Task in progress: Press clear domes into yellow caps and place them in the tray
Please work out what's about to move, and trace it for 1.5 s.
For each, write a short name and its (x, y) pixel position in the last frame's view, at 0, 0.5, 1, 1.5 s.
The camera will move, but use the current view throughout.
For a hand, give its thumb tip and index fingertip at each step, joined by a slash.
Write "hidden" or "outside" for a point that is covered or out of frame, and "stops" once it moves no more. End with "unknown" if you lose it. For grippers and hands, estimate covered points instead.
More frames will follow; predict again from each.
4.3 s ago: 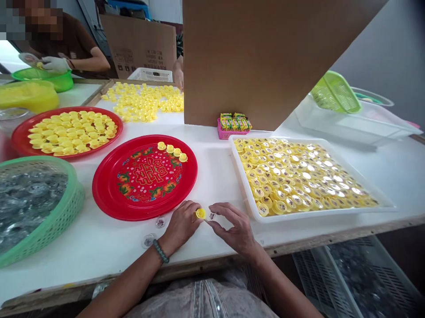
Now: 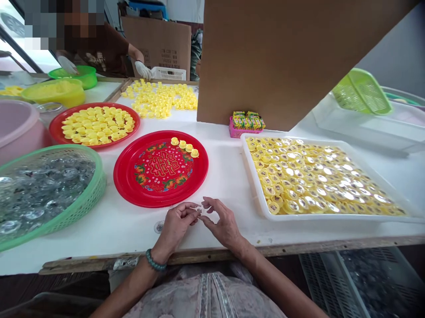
clear dome with printed picture: (200, 211) (209, 210) (208, 208) (206, 205)
right hand: (203, 216)/(201, 202) (212, 210)/(217, 195) (213, 209)/(217, 186) (210, 207)/(211, 195)

